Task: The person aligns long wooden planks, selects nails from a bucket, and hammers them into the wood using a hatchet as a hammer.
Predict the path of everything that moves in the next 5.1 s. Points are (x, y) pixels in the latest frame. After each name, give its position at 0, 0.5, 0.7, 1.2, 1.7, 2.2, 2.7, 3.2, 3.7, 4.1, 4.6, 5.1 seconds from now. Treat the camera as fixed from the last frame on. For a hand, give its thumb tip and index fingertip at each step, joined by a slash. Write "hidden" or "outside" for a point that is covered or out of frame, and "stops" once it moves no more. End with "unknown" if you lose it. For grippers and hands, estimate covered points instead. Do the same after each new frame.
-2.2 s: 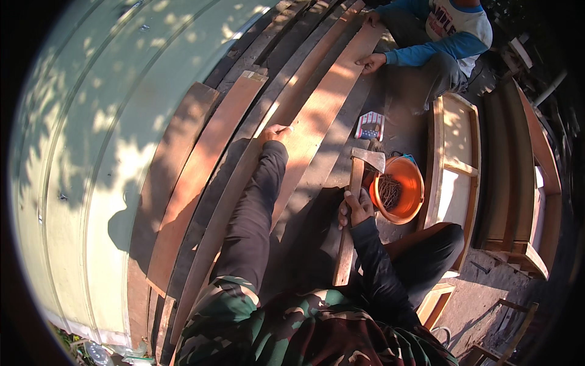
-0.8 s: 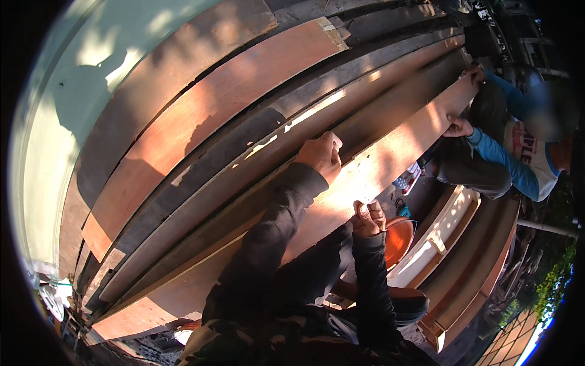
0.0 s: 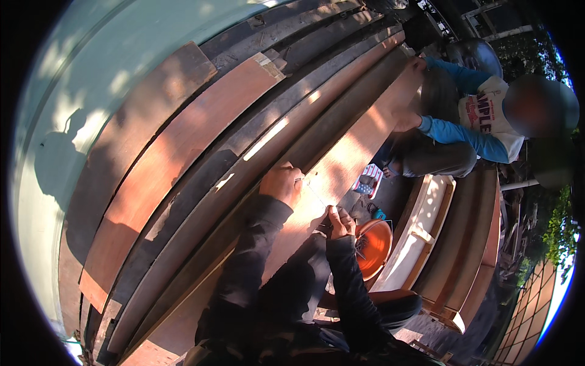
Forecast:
wooden-handled hatchet: hidden hidden hidden hidden hidden (358, 274) (358, 274) (358, 274) (365, 269) (359, 268) (446, 295) (440, 311)
handful of nails: hidden hidden hidden hidden hidden (289, 172) (332, 207) (357, 222) (352, 221) (351, 218) (348, 231) hidden
left hand: (300, 179)/(300, 177) (306, 179)/(301, 179) (308, 180)/(303, 179) (301, 176)/(299, 173) (303, 164)/(306, 164) (294, 155)/(302, 152) (337, 194)/(344, 194) (365, 209)/(364, 211) (356, 214)/(361, 212) (357, 209)/(360, 210) (360, 224)/(361, 225) (345, 248)/(349, 247)
right hand: (334, 208)/(327, 209) (336, 209)/(330, 212) (340, 210)/(332, 215) (337, 209)/(328, 212) (358, 218)/(353, 218) (395, 257)/(390, 258) (354, 244)/(353, 243) (340, 240)/(339, 239) (359, 245)/(362, 249) (343, 260)/(346, 261) (434, 296)/(429, 289) (449, 311)/(442, 307)

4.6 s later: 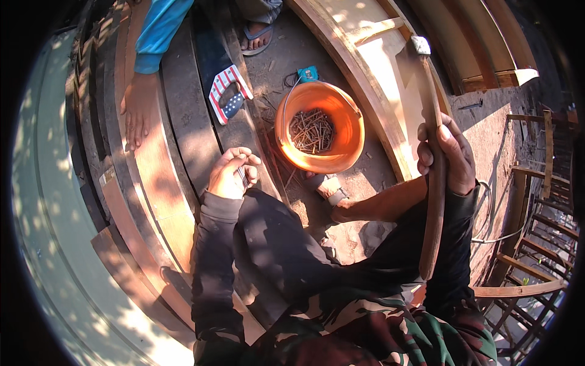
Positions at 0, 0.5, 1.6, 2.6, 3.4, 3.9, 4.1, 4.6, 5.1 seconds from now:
wooden-handled hatchet: (434, 142) (476, 140) (488, 156) (481, 157) (478, 156) (474, 159) stops
handful of nails: (243, 176) hidden hidden hidden hidden (301, 130) (304, 130) (295, 126) (303, 121)
left hand: (245, 154)/(252, 150) (321, 139)/(326, 132) (300, 142)/(296, 141) (305, 141)/(300, 136) (307, 132)/(301, 130) (306, 134)/(304, 131) (307, 128)/(307, 128) (299, 122)/(298, 119) (300, 117)/(302, 114)
right hand: (437, 127)/(424, 117) (493, 130)/(476, 129) (504, 148)/(483, 136) (500, 142)/(477, 132) (498, 144)/(478, 134) stops

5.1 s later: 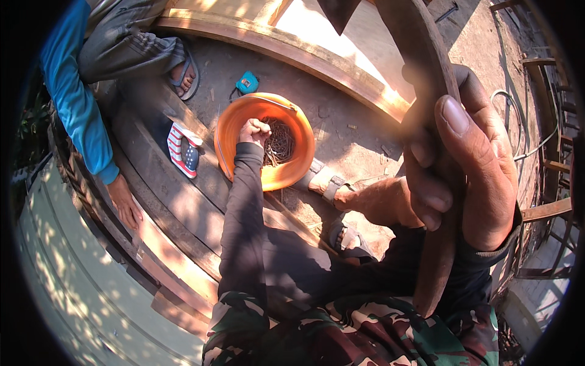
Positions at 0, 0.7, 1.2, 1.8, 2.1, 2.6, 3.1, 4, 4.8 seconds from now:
wooden-handled hatchet: (436, 119) (437, 116) (428, 123) (428, 131) (428, 125) (414, 123) (411, 141) (414, 77) (252, 238)
handful of nails: (261, 131) (263, 130) (264, 129) (268, 132) hidden hidden hidden hidden (196, 272)
left hand: (257, 129)/(258, 125) (281, 130)/(274, 131) (268, 128)/(264, 129) (271, 129)/(270, 131) (280, 137)/(278, 137) (282, 138)/(284, 136) (276, 135)/(275, 131) (281, 126)/(279, 123) (194, 266)/(189, 261)
right hand: (453, 98)/(417, 74) (457, 93)/(420, 77) (439, 85)/(408, 73) (446, 96)/(403, 77) (448, 99)/(406, 79) (423, 108)/(398, 90) (418, 123)/(392, 99) (455, 71)/(382, 56) (244, 230)/(240, 230)

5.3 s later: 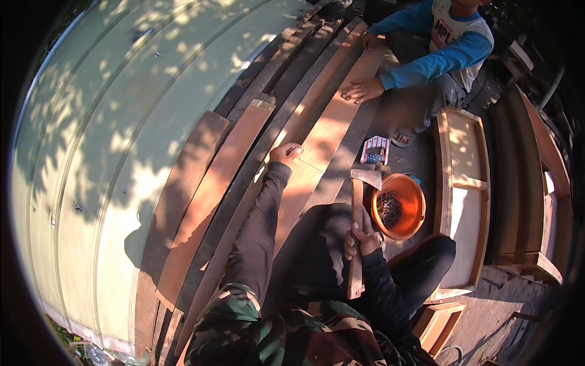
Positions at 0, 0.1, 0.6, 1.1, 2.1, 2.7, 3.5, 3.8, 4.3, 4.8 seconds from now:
wooden-handled hatchet: (357, 215) (354, 213) (325, 177) (327, 171) (337, 162) (333, 170) (363, 151) (346, 160) (336, 165) (335, 173)
handful of nails: (292, 151) (293, 153) (296, 155) (297, 153) hidden hidden hidden hidden hidden (265, 182)
left hand: (297, 149)/(298, 147) (299, 150)/(300, 148) (302, 153)/(302, 150) (303, 153)/(303, 151) (300, 151)/(299, 153) (303, 151)/(301, 153) (303, 150)/(303, 153) (300, 152)/(300, 153) (284, 150)/(289, 147) (266, 183)/(262, 172)
right hand: (354, 226)/(359, 208) (350, 228)/(359, 208) (331, 200)/(336, 185) (327, 193)/(334, 176) (333, 187)/(340, 175) (335, 193)/(342, 191) (343, 179)/(350, 179) (340, 184)/(347, 182) (336, 187)/(344, 186) (336, 193)/(344, 192)

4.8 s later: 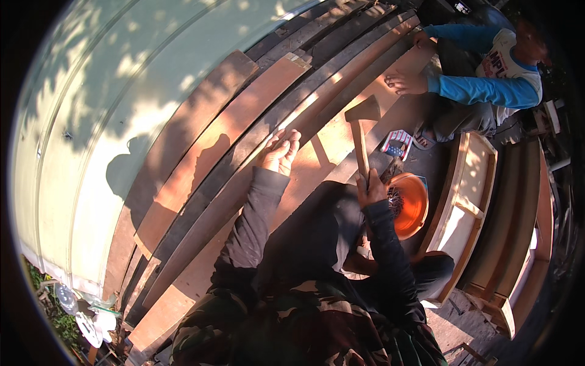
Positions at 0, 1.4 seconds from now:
wooden-handled hatchet: (362, 156) (378, 196)
handful of nails: (285, 143) (338, 208)
left hand: (287, 144)/(284, 131) (348, 208)/(348, 208)
right hand: (357, 176)/(365, 177) (357, 217)/(358, 220)

